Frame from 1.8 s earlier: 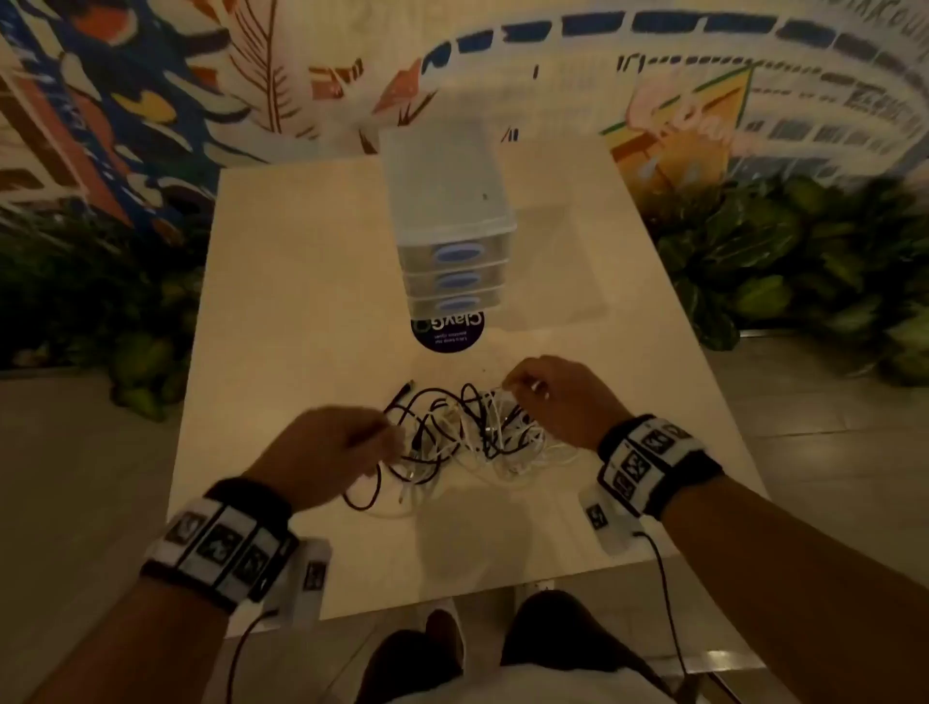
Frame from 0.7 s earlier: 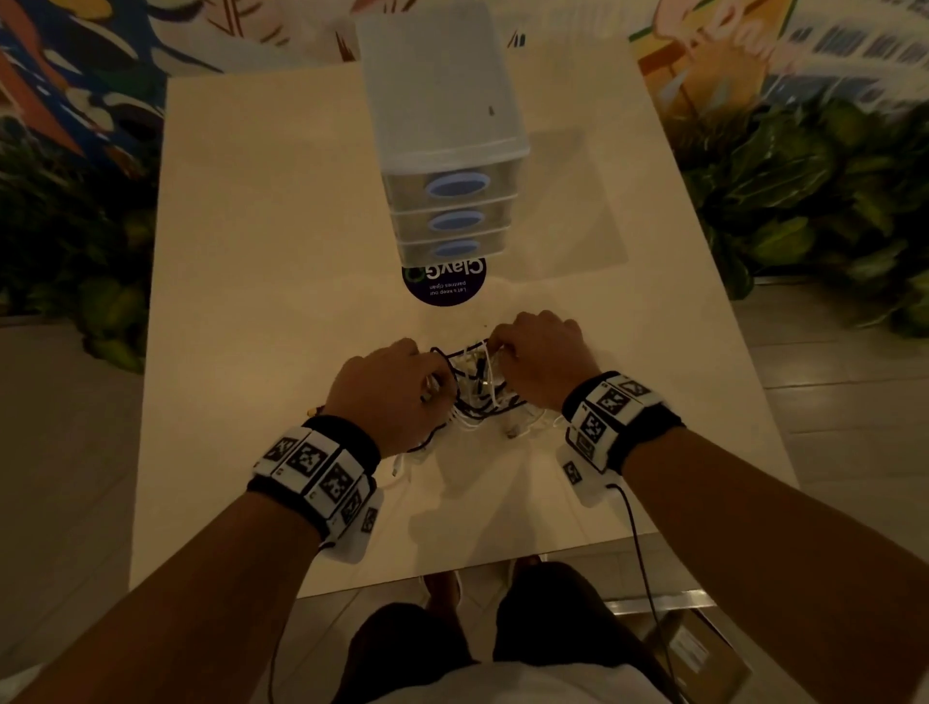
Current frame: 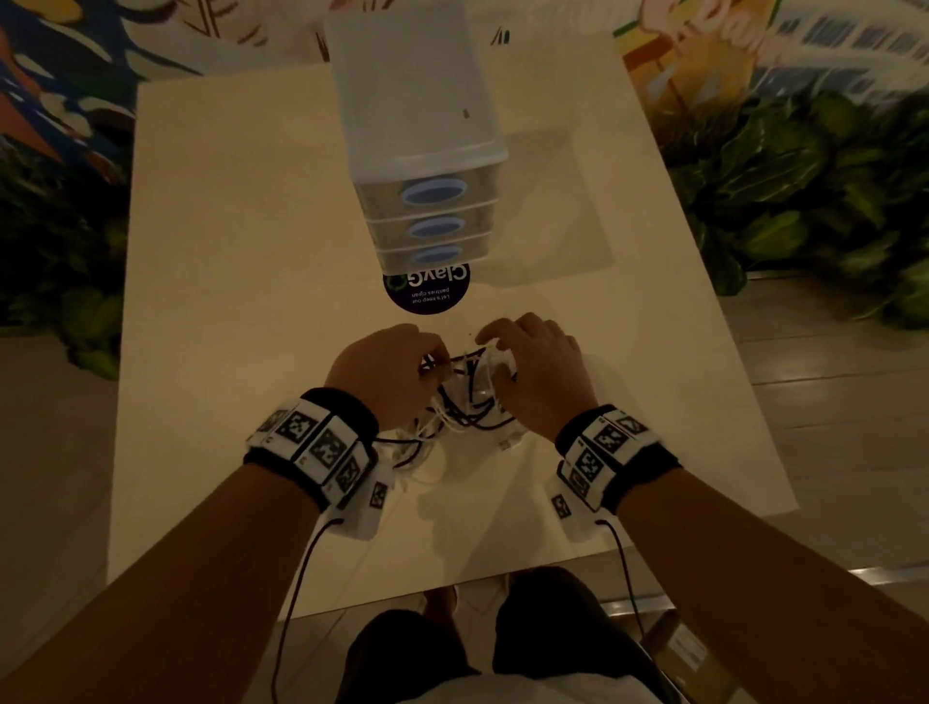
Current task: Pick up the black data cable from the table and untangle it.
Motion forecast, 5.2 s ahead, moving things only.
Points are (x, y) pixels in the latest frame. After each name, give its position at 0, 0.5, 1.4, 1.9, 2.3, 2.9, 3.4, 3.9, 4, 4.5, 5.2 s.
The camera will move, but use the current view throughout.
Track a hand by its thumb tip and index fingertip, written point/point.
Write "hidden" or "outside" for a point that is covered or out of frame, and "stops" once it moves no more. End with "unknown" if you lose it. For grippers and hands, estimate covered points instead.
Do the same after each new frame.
black data cable: (459, 398) (443, 390) (442, 366) (447, 377) (454, 399) (437, 370) (415, 364) (419, 357) (420, 357) (453, 344) (468, 339)
bundle of white cables: (464, 409) (448, 408) (450, 392) (450, 392) (450, 392) (450, 392) (450, 392) (434, 378) (430, 378) (453, 373) (465, 369)
left hand: (448, 360)/(442, 364) (421, 348)/(431, 345) (393, 358)/(400, 310) (439, 353)/(432, 340) (456, 356)/(446, 353) (380, 320)/(383, 323) (369, 307)/(377, 317) (360, 288)/(367, 286) (351, 288)/(357, 285) (459, 367)/(424, 348) (451, 340)/(454, 327)
right hand: (500, 372)/(484, 345) (465, 359)/(471, 339) (503, 298)/(480, 297) (501, 306)/(478, 319) (443, 340)/(467, 372) (500, 304)/(513, 328) (461, 329)/(460, 333) (449, 372)/(456, 355) (453, 372)/(457, 355) (465, 355)/(471, 346) (495, 331)/(485, 340)

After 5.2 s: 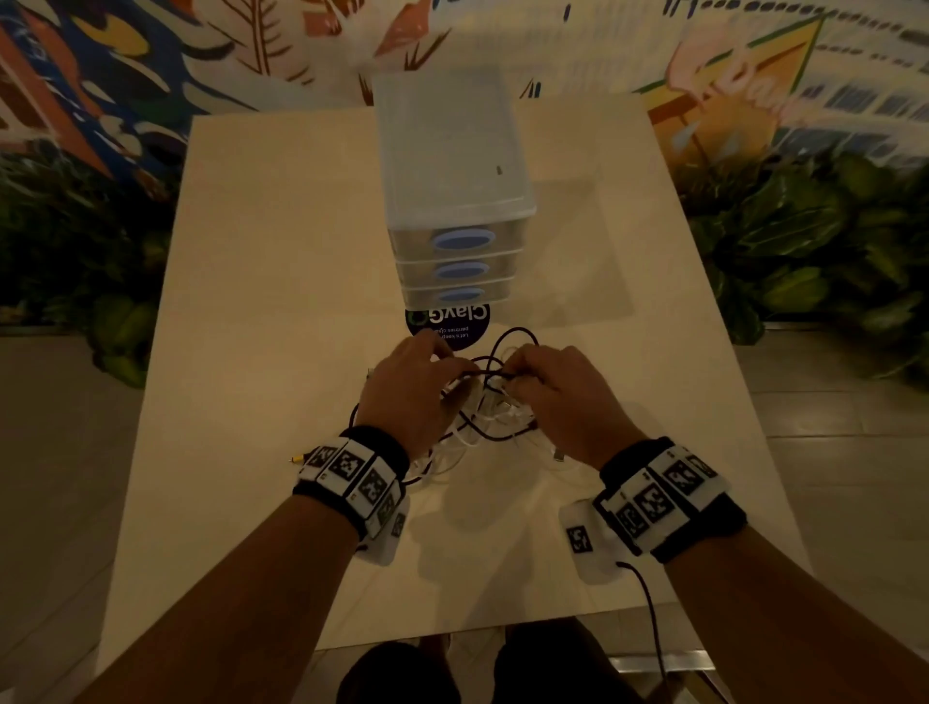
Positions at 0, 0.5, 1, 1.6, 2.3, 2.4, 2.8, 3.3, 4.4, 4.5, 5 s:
black data cable: (486, 383) (485, 388) (474, 415) (466, 416) (490, 390) (491, 392) (456, 400) (446, 415) (498, 427) (501, 418) (500, 414)
bundle of white cables: (483, 418) (495, 419) (485, 421) (462, 435) (497, 422) (497, 422) (497, 422) (497, 422) (536, 445) (535, 444) (532, 426)
left hand: (468, 381)/(472, 369) (486, 362)/(482, 364) (463, 364)/(469, 354) (453, 383)/(467, 371) (483, 371)/(480, 350) (481, 363)/(481, 357) (373, 320)/(372, 349) (356, 327)/(351, 375) (512, 400)/(527, 354) (516, 404)/(526, 362) (483, 389)/(466, 421)
right hand: (513, 377)/(502, 385) (487, 351)/(485, 355) (494, 351)/(478, 362) (463, 374)/(488, 395) (512, 345)/(496, 359) (505, 346)/(497, 364) (585, 336)/(557, 345) (553, 407)/(536, 379) (503, 402)/(495, 398) (513, 398)/(503, 395) (540, 375)/(524, 375)

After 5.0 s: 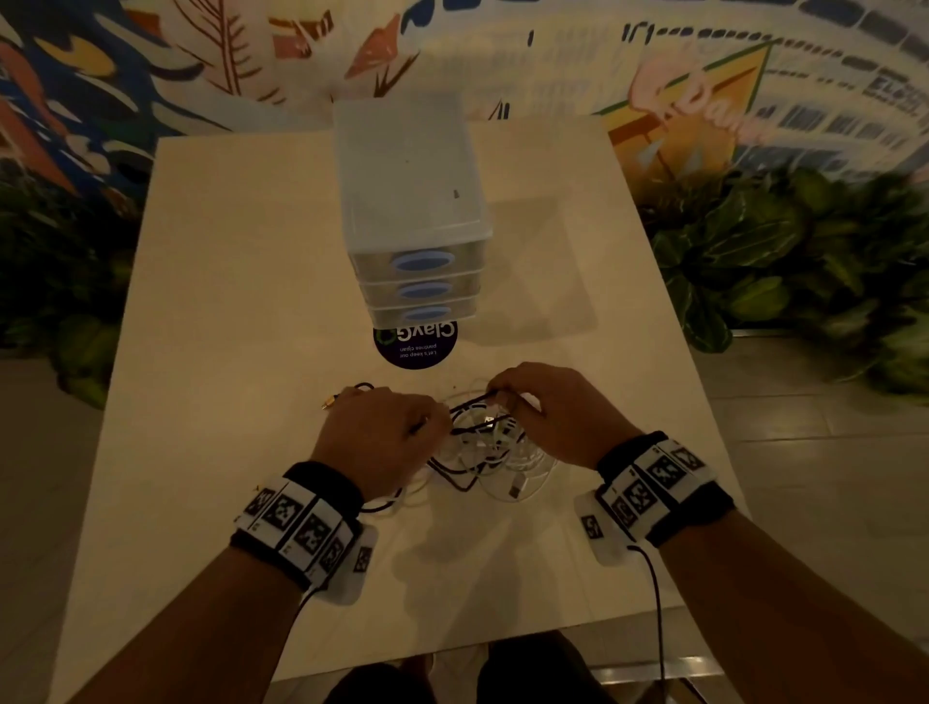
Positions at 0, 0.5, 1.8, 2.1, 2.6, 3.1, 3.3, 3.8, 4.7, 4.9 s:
black data cable: (462, 433) (454, 424) (446, 415) (454, 403) (452, 417) (440, 398) (448, 401) (468, 384) (463, 381) (465, 375)
bundle of white cables: (496, 447) (496, 447) (496, 447) (490, 433) (487, 432) (469, 434) (469, 434) (503, 440) (497, 439) (480, 429)
left hand: (443, 409)/(429, 441) (430, 414)/(434, 403) (437, 408)/(424, 416) (451, 428)/(440, 402) (447, 430)/(427, 366) (374, 334)/(391, 351) (405, 341)/(419, 354) (478, 409)/(479, 388) (483, 387)/(478, 403) (485, 384)/(475, 409)
right hand: (501, 393)/(487, 393) (472, 377)/(480, 392) (458, 352)/(472, 388) (492, 330)/(491, 361) (475, 338)/(467, 359) (510, 381)/(508, 374) (508, 372)/(505, 368) (497, 362)/(503, 379) (502, 385)/(498, 386) (492, 439)/(493, 445)

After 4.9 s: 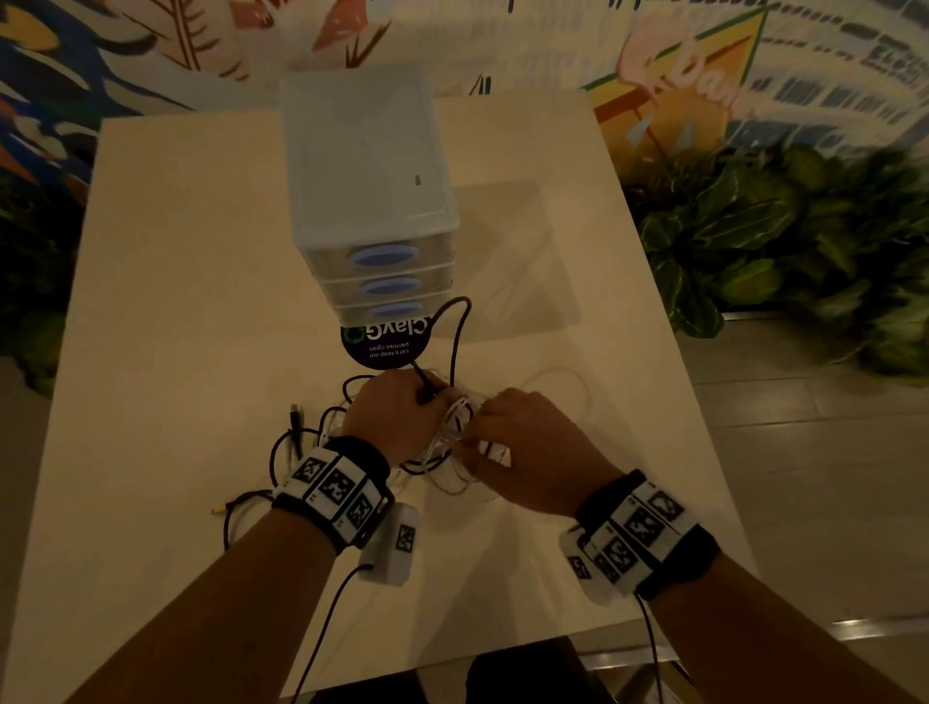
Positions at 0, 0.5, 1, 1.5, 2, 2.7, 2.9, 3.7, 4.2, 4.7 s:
black data cable: (436, 377) (428, 378) (420, 379) (434, 384) (448, 408) (440, 408) (443, 408) (432, 393) (433, 409) (446, 391)
left hand: (457, 386)/(447, 413) (438, 378)/(413, 413) (438, 382)/(440, 400) (429, 392)/(409, 365) (451, 412)/(456, 400) (438, 413)/(440, 395) (446, 404)/(444, 399) (437, 393)/(427, 402) (428, 413)/(414, 408) (446, 392)/(438, 391)
right hand: (462, 449)/(464, 454) (470, 455)/(473, 430) (446, 410)/(456, 416) (439, 408)/(452, 415) (465, 434)/(463, 430) (478, 418)/(467, 408) (481, 387)/(484, 408) (506, 389)/(453, 323) (429, 382)/(454, 383) (454, 328)/(451, 350)

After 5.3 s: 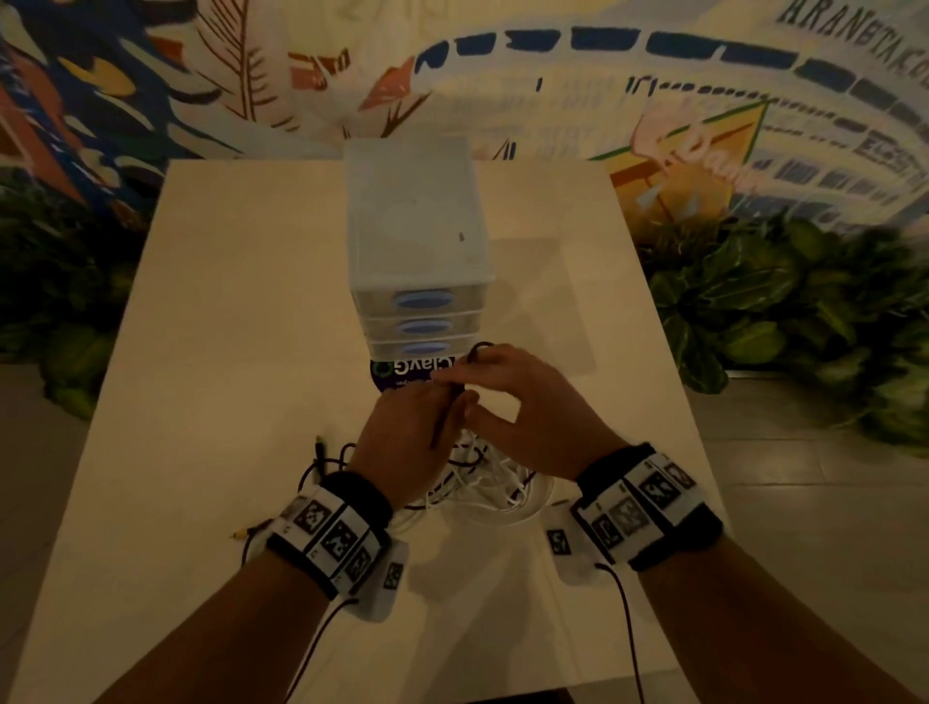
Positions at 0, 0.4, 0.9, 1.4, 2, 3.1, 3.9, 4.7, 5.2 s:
black data cable: (464, 435) (471, 427) (468, 413) (474, 408) (522, 412) (491, 439) (503, 443) (516, 450) (503, 428)
bundle of white cables: (488, 476) (483, 473) (491, 479) (491, 479) (491, 479) (538, 498) (547, 500) (550, 489) (537, 495)
left hand: (464, 391)/(462, 415) (463, 433)/(458, 438) (431, 405)/(439, 425) (415, 368)/(426, 388) (523, 403)/(522, 379) (500, 469)/(508, 474) (493, 447)/(467, 475) (524, 468)/(522, 459) (503, 474)/(502, 464)
right hand: (469, 399)/(440, 364) (468, 387)/(475, 391) (504, 357)/(500, 353) (521, 463)/(528, 474) (537, 443)/(533, 453) (548, 431)/(544, 440) (536, 490)/(539, 485) (581, 457)/(578, 480) (523, 461)/(543, 476)

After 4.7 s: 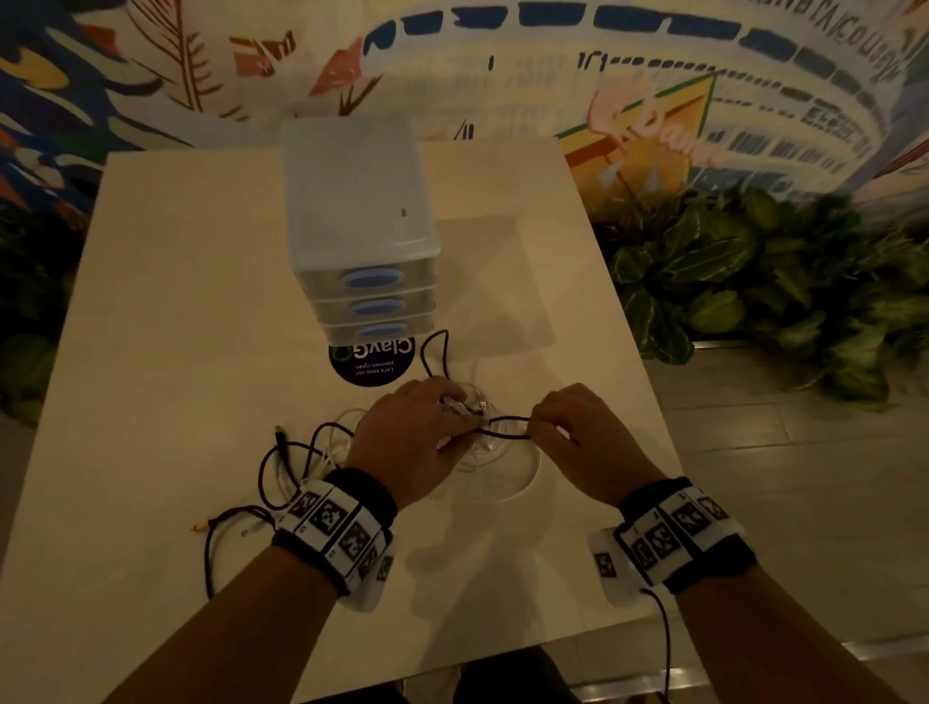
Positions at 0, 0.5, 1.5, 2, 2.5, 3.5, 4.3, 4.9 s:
black data cable: (472, 421) (456, 399) (458, 407) (444, 446) (443, 403) (426, 440) (389, 464) (381, 472)
bundle of white cables: (482, 443) (472, 451) (455, 452) (459, 469) (458, 456) (412, 454) (412, 454) (376, 450)
left hand: (479, 437)/(479, 430) (459, 444)/(460, 436) (431, 409)/(434, 406) (443, 415)/(447, 415) (442, 408)/(444, 410) (401, 470)/(408, 483) (413, 515)/(409, 474) (390, 489)/(398, 475)
right hand: (534, 422)/(533, 446) (474, 428)/(498, 443) (513, 346)/(522, 377) (440, 395)/(465, 397) (481, 314)/(500, 344) (491, 433)/(513, 430) (474, 400)/(474, 410) (467, 420)/(450, 422)

